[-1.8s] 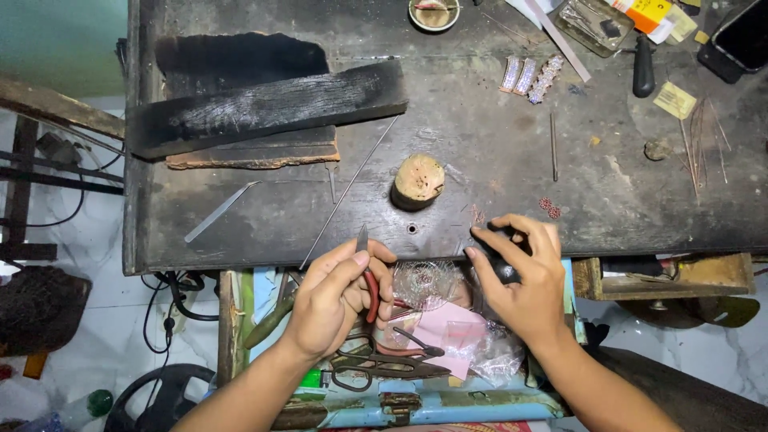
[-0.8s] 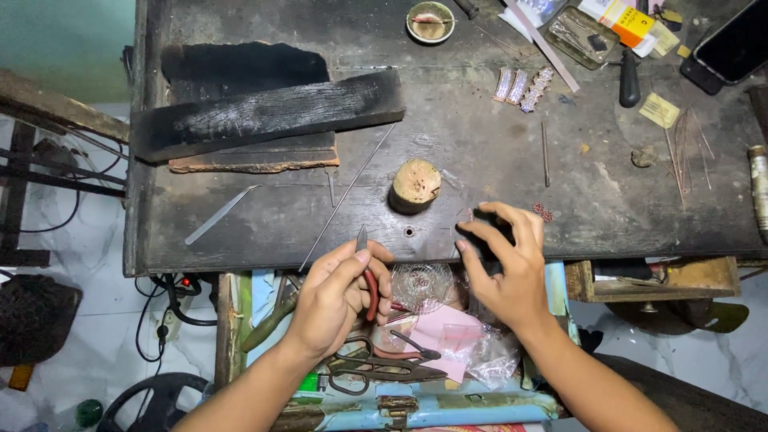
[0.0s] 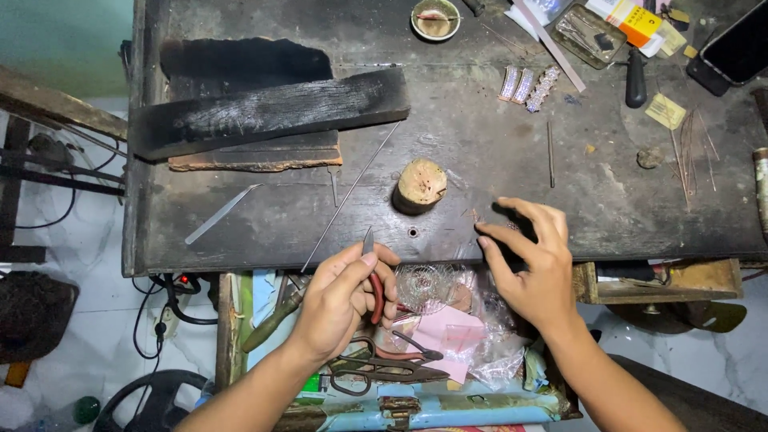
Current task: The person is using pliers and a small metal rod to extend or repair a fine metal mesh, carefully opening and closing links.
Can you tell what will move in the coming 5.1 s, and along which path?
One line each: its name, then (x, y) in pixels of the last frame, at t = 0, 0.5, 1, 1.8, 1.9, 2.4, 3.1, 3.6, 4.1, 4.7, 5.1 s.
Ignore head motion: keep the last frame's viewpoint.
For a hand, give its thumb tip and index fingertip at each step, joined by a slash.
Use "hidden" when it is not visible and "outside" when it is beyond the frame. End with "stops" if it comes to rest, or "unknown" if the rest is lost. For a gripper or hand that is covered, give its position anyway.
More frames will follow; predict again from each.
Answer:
left hand: (373, 255)/(397, 264) (373, 256)/(397, 263) (372, 255)/(396, 259) (372, 254)/(396, 258) (372, 254)/(397, 256) (372, 254)/(396, 258) (370, 253)/(395, 257) (371, 253)/(395, 257) (370, 252)/(394, 256) (383, 258)/(405, 262) (408, 282)/(414, 273)
right hand: (484, 237)/(479, 229) (478, 242)/(475, 226) (476, 245)/(474, 231) (465, 261)/(463, 242) (466, 259)/(463, 240) (464, 243)/(460, 226) (458, 231)/(456, 227) (454, 234)/(452, 229) (450, 235)/(452, 230) (454, 237)/(457, 235) (440, 264)/(439, 269)

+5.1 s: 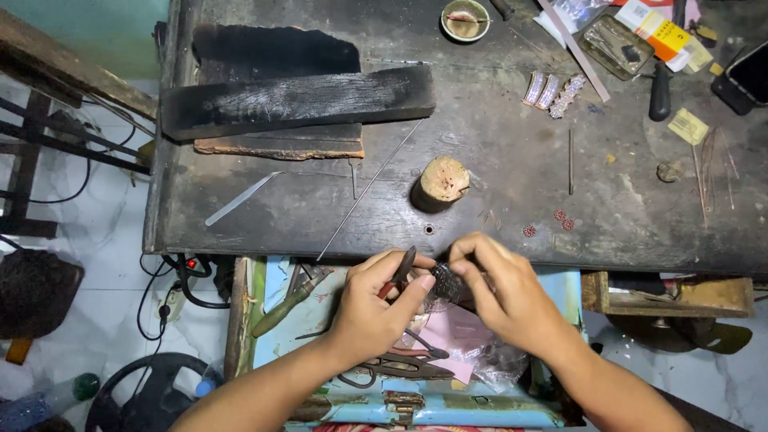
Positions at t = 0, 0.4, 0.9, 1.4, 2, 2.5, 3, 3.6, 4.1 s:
red-handled pliers: (397, 277) (397, 283) (404, 294) (406, 299) (402, 288) (411, 290) (413, 298) (404, 281) (413, 284)
small thin copper wire piece: (446, 265) (436, 277) (440, 279) (435, 285) (440, 281) (442, 301) (443, 309) (434, 295) (447, 283)
left hand: (426, 278)/(432, 270) (430, 283)/(434, 280) (433, 288)/(437, 283) (426, 289)/(432, 283) (431, 288)/(435, 279) (433, 301)/(430, 307) (436, 309)/(432, 314) (429, 292)/(427, 298) (436, 298)/(443, 242)
right hand: (459, 263)/(456, 268) (443, 277)/(443, 271) (441, 285)/(450, 279) (438, 293)/(443, 276) (443, 288)/(452, 277) (442, 311)/(438, 296) (438, 316)/(443, 304) (439, 297)/(436, 288) (451, 285)/(454, 292)

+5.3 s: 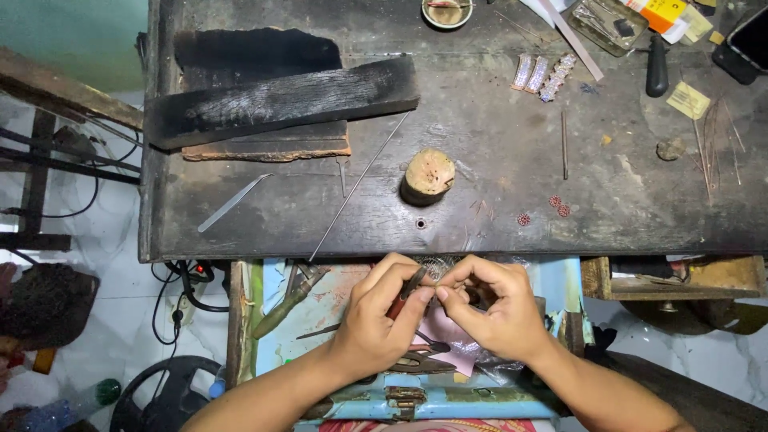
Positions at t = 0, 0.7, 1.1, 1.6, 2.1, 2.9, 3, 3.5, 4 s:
red-handled pliers: (403, 294) (412, 298) (426, 302) (419, 295) (402, 297) (400, 298) (400, 299) (400, 297) (397, 303)
left hand: (424, 289)/(427, 281) (442, 313)/(440, 246) (455, 327)/(443, 245) (444, 307)/(429, 237) (404, 299)/(422, 282) (386, 297)/(419, 279) (384, 294)/(418, 279) (383, 297)/(419, 278) (414, 306)/(427, 308)
right hand: (437, 291)/(441, 295) (447, 279)/(448, 282) (449, 281)/(450, 286) (449, 277)/(451, 283) (450, 296)/(450, 300) (441, 297)/(444, 303) (441, 296)/(444, 302) (441, 295)/(443, 301) (447, 299)/(446, 296)

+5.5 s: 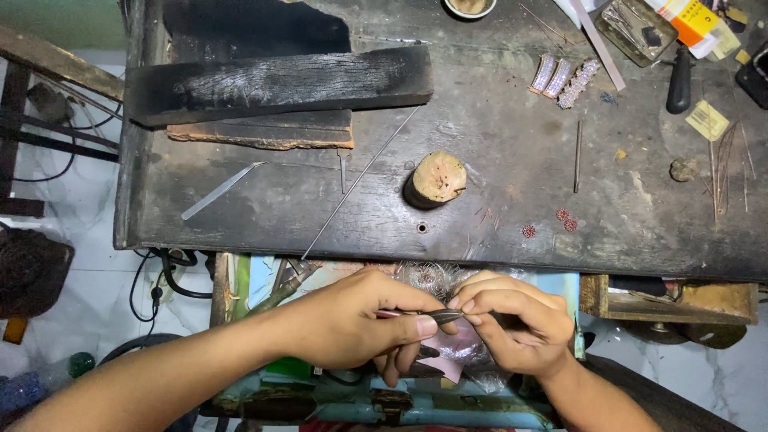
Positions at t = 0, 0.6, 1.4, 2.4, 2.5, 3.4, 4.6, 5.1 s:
red-handled pliers: (410, 316) (423, 310) (420, 312) (373, 218) (373, 219) (380, 229) (407, 252) (389, 284)
small thin copper wire piece: (464, 312) (471, 292) (466, 294) hidden hidden hidden hidden hidden
left hand: (436, 327)/(448, 349) (449, 313)/(460, 331) (446, 315)/(461, 327) (395, 214)/(399, 232) (395, 214)/(398, 232) (394, 214)/(401, 234) (420, 233)/(427, 255) (400, 261)/(404, 285)
right hand: (471, 311)/(470, 311) (476, 292)/(476, 289) (475, 296)/(473, 289) (428, 212)/(458, 158) (428, 207)/(456, 156) (446, 201)/(455, 150) (456, 218)/(480, 172) (458, 232)/(457, 208)

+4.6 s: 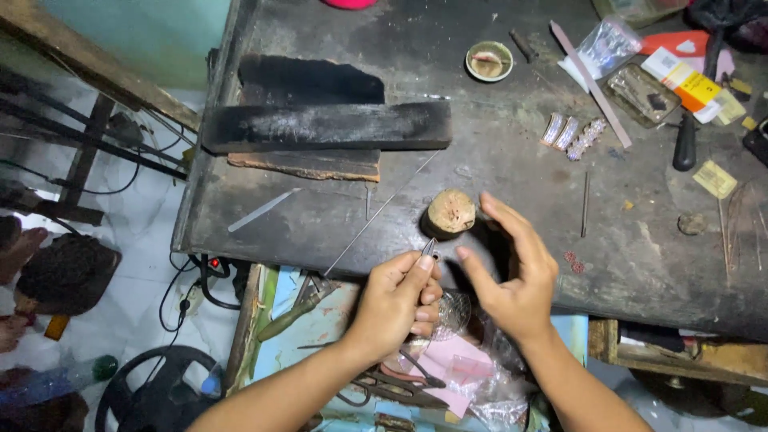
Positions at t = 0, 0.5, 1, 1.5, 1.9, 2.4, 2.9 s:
red-handled pliers: (416, 275) (397, 301) (404, 267) (415, 300) (415, 302) (407, 283) (409, 261)
left hand: (430, 258)/(434, 279) (409, 281)/(410, 304) (417, 249)/(425, 269) (433, 300)/(426, 321) (436, 302)/(433, 323) (418, 259)/(424, 283) (419, 241)/(428, 263)
right hand: (462, 246)/(485, 206) (463, 259)/(464, 238) (463, 237)/(487, 213) (458, 276)/(454, 280) (461, 279)/(458, 282) (465, 245)/(470, 236) (473, 228)/(478, 200)

